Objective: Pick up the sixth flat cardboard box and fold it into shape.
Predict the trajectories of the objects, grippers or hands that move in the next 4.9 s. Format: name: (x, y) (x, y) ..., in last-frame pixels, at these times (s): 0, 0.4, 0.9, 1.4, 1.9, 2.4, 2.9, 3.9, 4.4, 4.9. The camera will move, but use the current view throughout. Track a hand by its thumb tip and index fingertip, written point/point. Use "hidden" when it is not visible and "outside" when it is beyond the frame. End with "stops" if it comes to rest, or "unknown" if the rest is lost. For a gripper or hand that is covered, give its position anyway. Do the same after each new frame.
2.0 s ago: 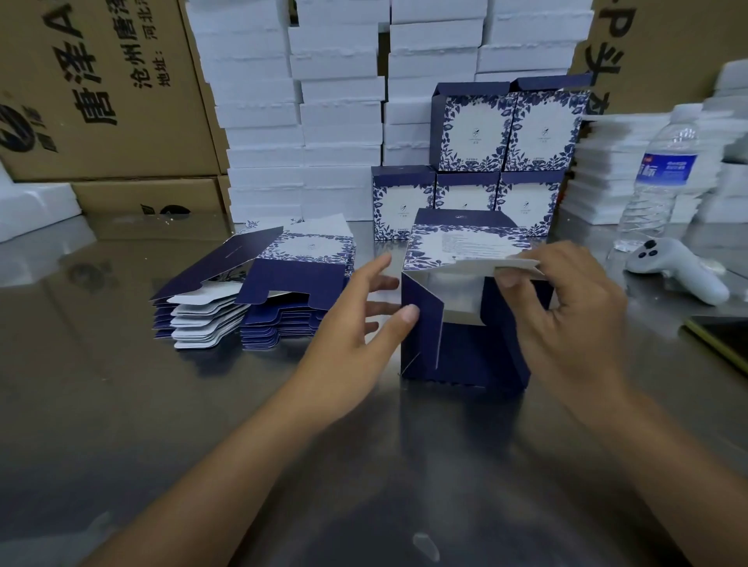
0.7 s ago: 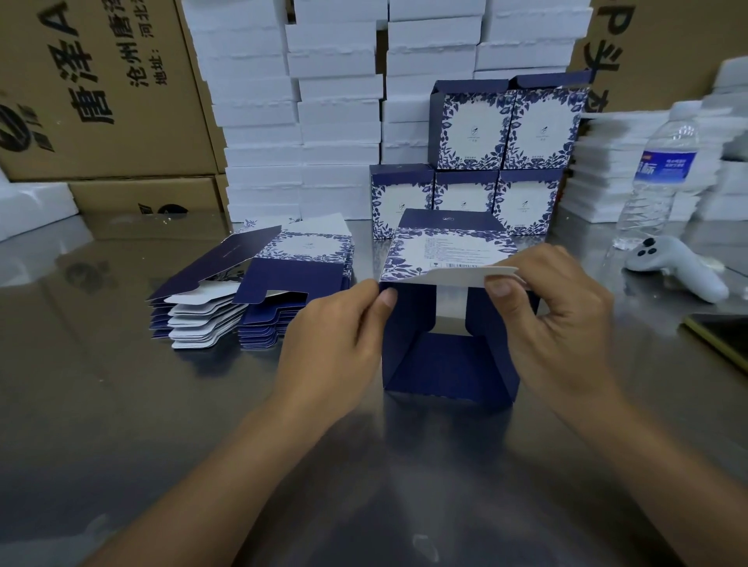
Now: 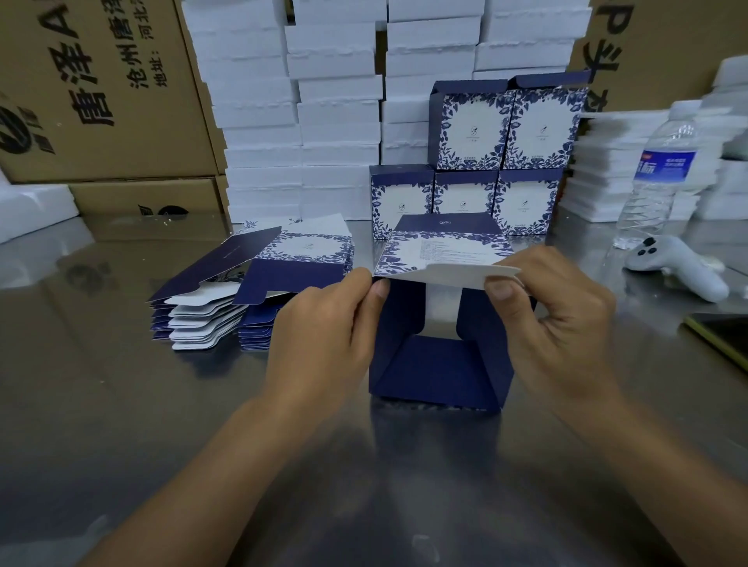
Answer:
left hand: (379, 278)/(352, 313) (399, 289)/(362, 324) (402, 307)/(360, 340) (407, 321)/(366, 350) (407, 337)/(370, 360) (403, 356)/(372, 367) (409, 376)/(372, 375) (419, 289)/(419, 289) (411, 285)/(412, 292) (401, 286)/(401, 287)
right hand: (506, 258)/(477, 285) (514, 256)/(487, 294) (509, 259)/(479, 290) (509, 257)/(475, 282) (505, 255)/(484, 295) (503, 258)/(475, 285) (508, 256)/(475, 273) (440, 292)/(438, 280) (447, 288)/(446, 277) (453, 286)/(447, 280)

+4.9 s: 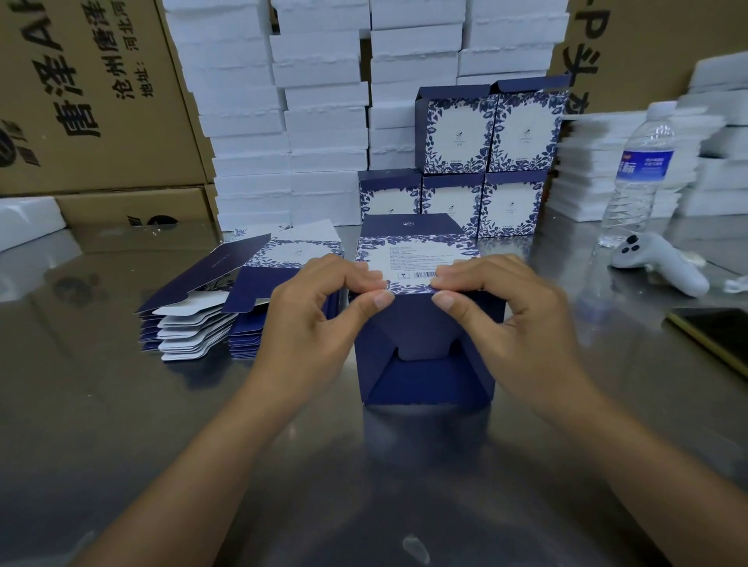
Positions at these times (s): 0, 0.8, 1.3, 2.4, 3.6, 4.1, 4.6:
navy and white floral cardboard box: (422, 314) (420, 311) (418, 309) (418, 307) (395, 315) (381, 284) (385, 267)
left hand: (387, 291)/(386, 291) (371, 288)/(373, 290) (372, 283)/(373, 289) (397, 323)/(374, 239) (298, 243)/(338, 234) (279, 278)/(316, 269) (301, 287)/(333, 280)
right hand: (437, 289)/(432, 283) (461, 280)/(452, 266) (470, 276)/(459, 266) (425, 324)/(457, 266) (462, 282)/(459, 270) (449, 287)/(461, 238) (468, 278)/(477, 265)

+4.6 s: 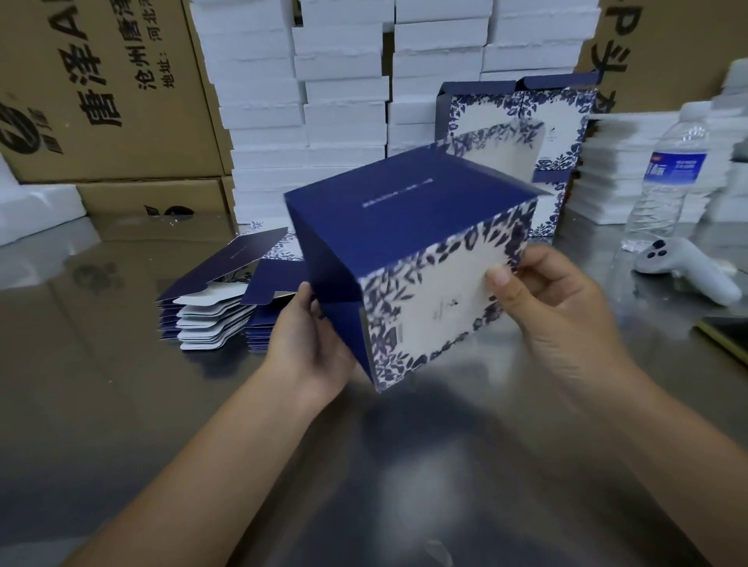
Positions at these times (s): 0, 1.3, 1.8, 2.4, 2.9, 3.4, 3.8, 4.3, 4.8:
navy and white floral cardboard box: (409, 264) (457, 289) (478, 287) (476, 280) (472, 282) (480, 291) (468, 329) (474, 340) (472, 342)
left hand: (321, 281)/(353, 275) (402, 301)/(390, 254) (433, 315)/(417, 243) (426, 319)/(415, 248) (408, 300)/(390, 230) (402, 259)/(420, 218) (397, 267)/(412, 220) (431, 279)/(443, 285) (429, 278)/(437, 302)
right hand: (498, 277)/(507, 265) (452, 306)/(407, 308) (457, 282)/(432, 266) (403, 300)/(411, 276) (398, 309)/(412, 320) (440, 308)/(426, 306) (462, 283)/(474, 320) (445, 288)/(448, 297) (447, 290)/(453, 314)

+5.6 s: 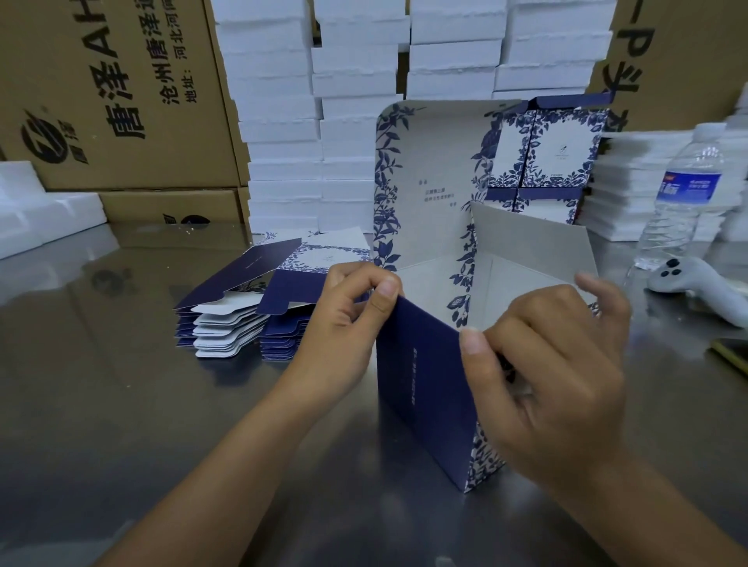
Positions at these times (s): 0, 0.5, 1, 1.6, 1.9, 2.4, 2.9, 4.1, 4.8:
navy and white floral cardboard box: (470, 362) (471, 366) (450, 362) (450, 373) (470, 374) (477, 379) (479, 378) (469, 367) (466, 369)
left hand: (396, 281)/(408, 306) (388, 273)/(401, 302) (369, 262)/(388, 253) (374, 274)/(396, 253) (396, 283)/(405, 250) (399, 288)/(414, 261) (399, 289)/(412, 260) (388, 261)/(382, 227) (383, 267)/(390, 278)
right hand: (490, 308)/(499, 361) (499, 313)/(491, 356) (539, 279)/(546, 315) (498, 306)/(516, 341) (521, 307)/(546, 340) (515, 284)/(545, 320) (509, 263)/(547, 273) (508, 249)/(500, 254) (480, 214)/(478, 240)

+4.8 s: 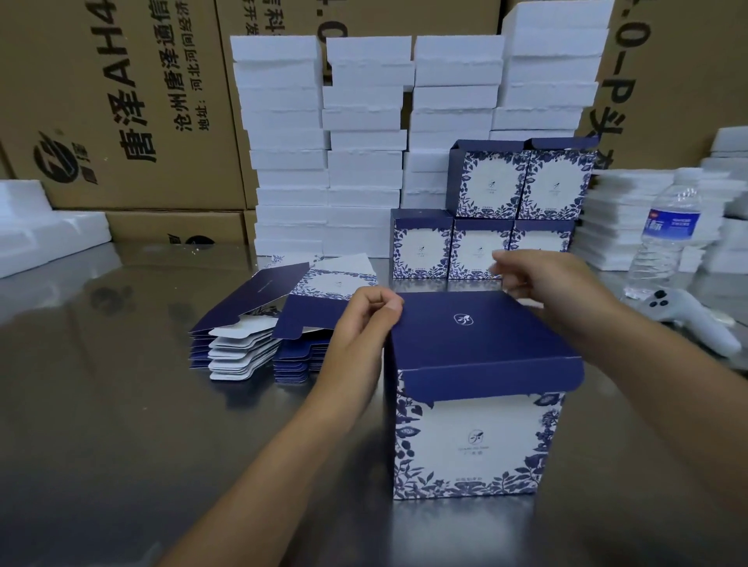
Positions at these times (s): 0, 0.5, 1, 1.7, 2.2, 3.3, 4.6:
left hand: (400, 298)/(407, 310) (401, 300)/(409, 286) (428, 293)/(432, 297) (421, 287)/(417, 305) (421, 285)/(420, 303) (414, 280)/(406, 306) (510, 344)/(491, 338)
right hand: (486, 250)/(485, 274) (422, 278)/(432, 300) (427, 280)/(435, 301) (436, 278)/(445, 299) (447, 278)/(461, 300) (481, 282)/(477, 307) (496, 283)/(503, 315)

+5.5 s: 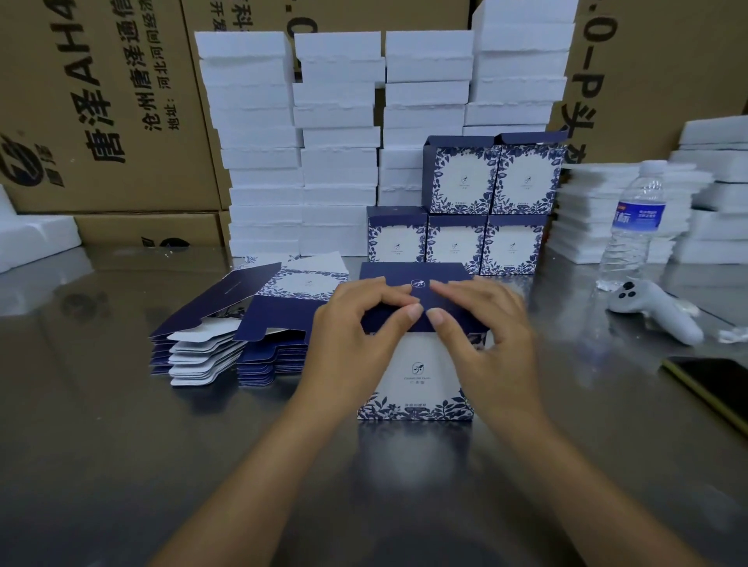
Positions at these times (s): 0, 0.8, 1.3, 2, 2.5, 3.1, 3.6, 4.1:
navy and white floral cardboard box: (417, 341) (415, 342) (415, 342) (418, 341) (419, 339) (427, 328) (447, 246) hidden
left hand: (415, 308)/(422, 302) (404, 309)/(406, 301) (389, 305)/(393, 301) (380, 298)/(396, 285) (374, 301)/(393, 278) (414, 320)/(401, 280) (390, 332)/(403, 340) unknown
right hand: (429, 308)/(433, 284) (442, 306)/(448, 297) (458, 300)/(447, 296) (478, 297)/(463, 295) (489, 290)/(467, 292) (387, 361)/(482, 273) (412, 273)/(493, 204) unknown

